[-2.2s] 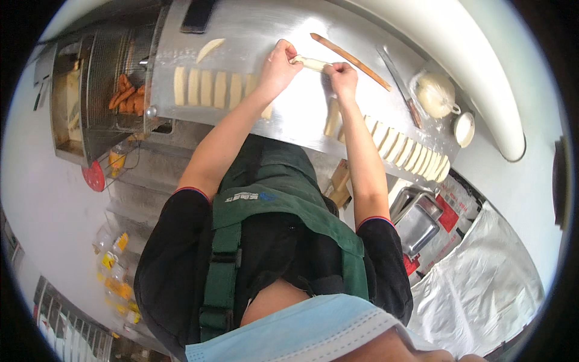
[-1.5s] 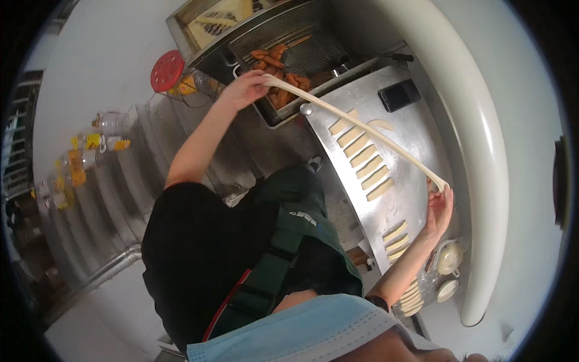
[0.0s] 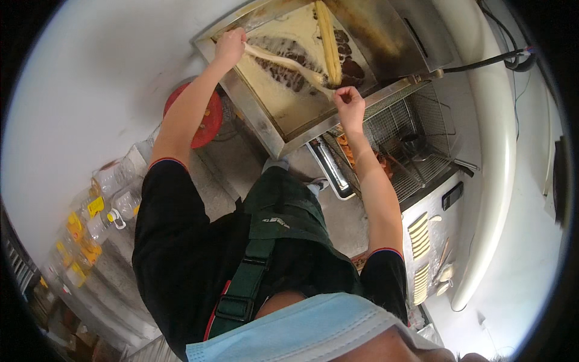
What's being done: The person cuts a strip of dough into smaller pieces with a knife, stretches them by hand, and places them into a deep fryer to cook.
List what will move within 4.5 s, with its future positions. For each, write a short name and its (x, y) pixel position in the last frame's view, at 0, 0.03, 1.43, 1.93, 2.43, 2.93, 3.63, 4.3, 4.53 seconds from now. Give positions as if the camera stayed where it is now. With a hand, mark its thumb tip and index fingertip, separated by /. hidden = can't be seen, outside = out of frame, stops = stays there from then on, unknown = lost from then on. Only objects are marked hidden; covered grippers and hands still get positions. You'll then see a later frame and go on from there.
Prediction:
metal tongs: hidden hidden hidden hidden hidden (399, 161) (328, 64) (331, 74) (296, 100)
golden fried dough stick: (328, 43) (328, 43) (328, 43) (328, 43) (328, 43) (328, 43) (320, 44) (317, 51) (319, 56)
left hand: (242, 40)/(243, 39) (241, 40)/(241, 39) (249, 32)/(249, 34) (253, 30)/(252, 32) (259, 26)/(259, 21) (222, 186)/(221, 186) (234, 144)/(231, 142) (222, 167)/(221, 170) (227, 161)/(226, 160)
right hand: (336, 94)/(339, 94) (336, 95)/(339, 96) (324, 88)/(324, 89) (319, 92)/(320, 90) (387, 124)/(389, 122) (409, 172)/(410, 169) (329, 88)/(339, 77) (339, 92)/(354, 85) (313, 114)/(321, 100)

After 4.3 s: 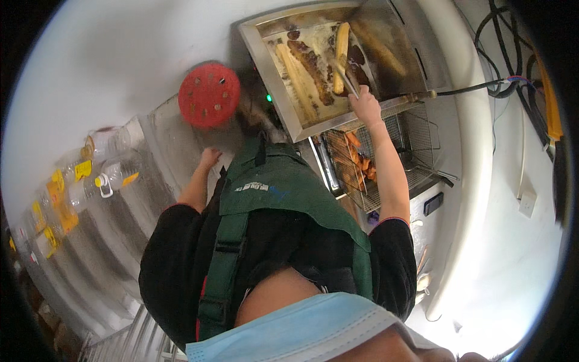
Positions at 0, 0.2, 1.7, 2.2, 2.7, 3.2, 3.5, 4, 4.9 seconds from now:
pale dough strip: (310, 67) (310, 67) (310, 67) (310, 67) (310, 67) (310, 67) (310, 67) (310, 67) (297, 64)
metal tongs: (346, 80) (313, 96) (306, 91) (357, 77) (324, 83) (317, 93) (316, 94) (305, 84) (304, 86)
golden fried dough stick: (341, 58) (343, 62) (343, 62) (347, 64) (363, 69) stops
left hand: (221, 153)/(219, 155) (229, 146)/(227, 146) (222, 157)/(220, 156) (223, 151)/(220, 151) (221, 162)/(219, 163) stops
right hand: (351, 95)/(363, 92) (326, 110)/(333, 100) (323, 108)/(325, 97) (364, 96)/(374, 91) (335, 98)/(338, 90) (331, 110)/(334, 102) (331, 112)/(335, 104) (321, 104)/(321, 91) (318, 103)/(322, 94)

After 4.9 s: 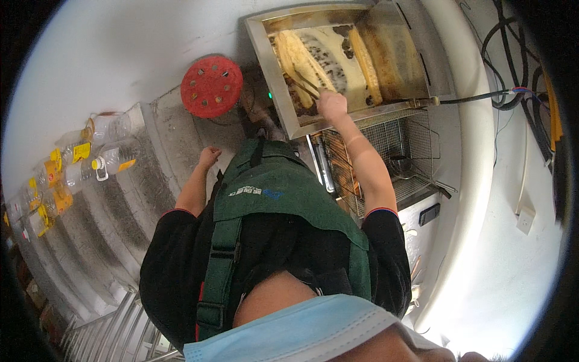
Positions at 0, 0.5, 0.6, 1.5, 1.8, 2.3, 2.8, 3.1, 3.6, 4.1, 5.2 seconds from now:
pale dough strip: (303, 63) (317, 64) (316, 62) (311, 67) (307, 65) (308, 66) (311, 68) (316, 69) (330, 68) stops
metal tongs: (308, 85) (340, 89) (340, 87) (351, 80) (322, 79) (323, 82) (330, 82) (329, 82) (368, 74) (371, 76) (308, 90)
right hand: (320, 103)/(325, 94) (350, 105)/(359, 99) (353, 105)/(362, 99) (359, 96)/(366, 86) (339, 100)/(341, 86) (339, 99)/(342, 91) (341, 100)/(346, 90) (340, 100)/(346, 95) (368, 91)/(377, 87) (377, 92)/(384, 86) (326, 102)/(334, 95)

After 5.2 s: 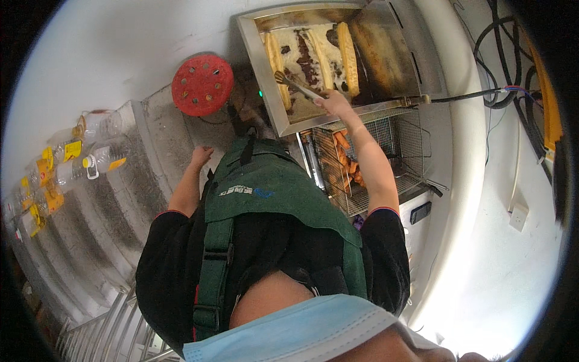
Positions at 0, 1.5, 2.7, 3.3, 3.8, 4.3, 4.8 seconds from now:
pale dough strip: (322, 62) (322, 62) (322, 62) (339, 63) (328, 66) (328, 66) (317, 67)
metal tongs: (300, 88) (312, 92) (306, 88) (352, 83) (370, 84) (365, 84) (323, 89)
golden fried dough stick: (278, 71) (290, 67) (287, 67) (281, 71) stops
right hand: (318, 101)/(326, 94) (327, 107)/(336, 98) (317, 104)/(326, 95) (359, 96)/(365, 98) (368, 102)/(378, 98) (373, 99)/(380, 96) (330, 107)/(334, 100)

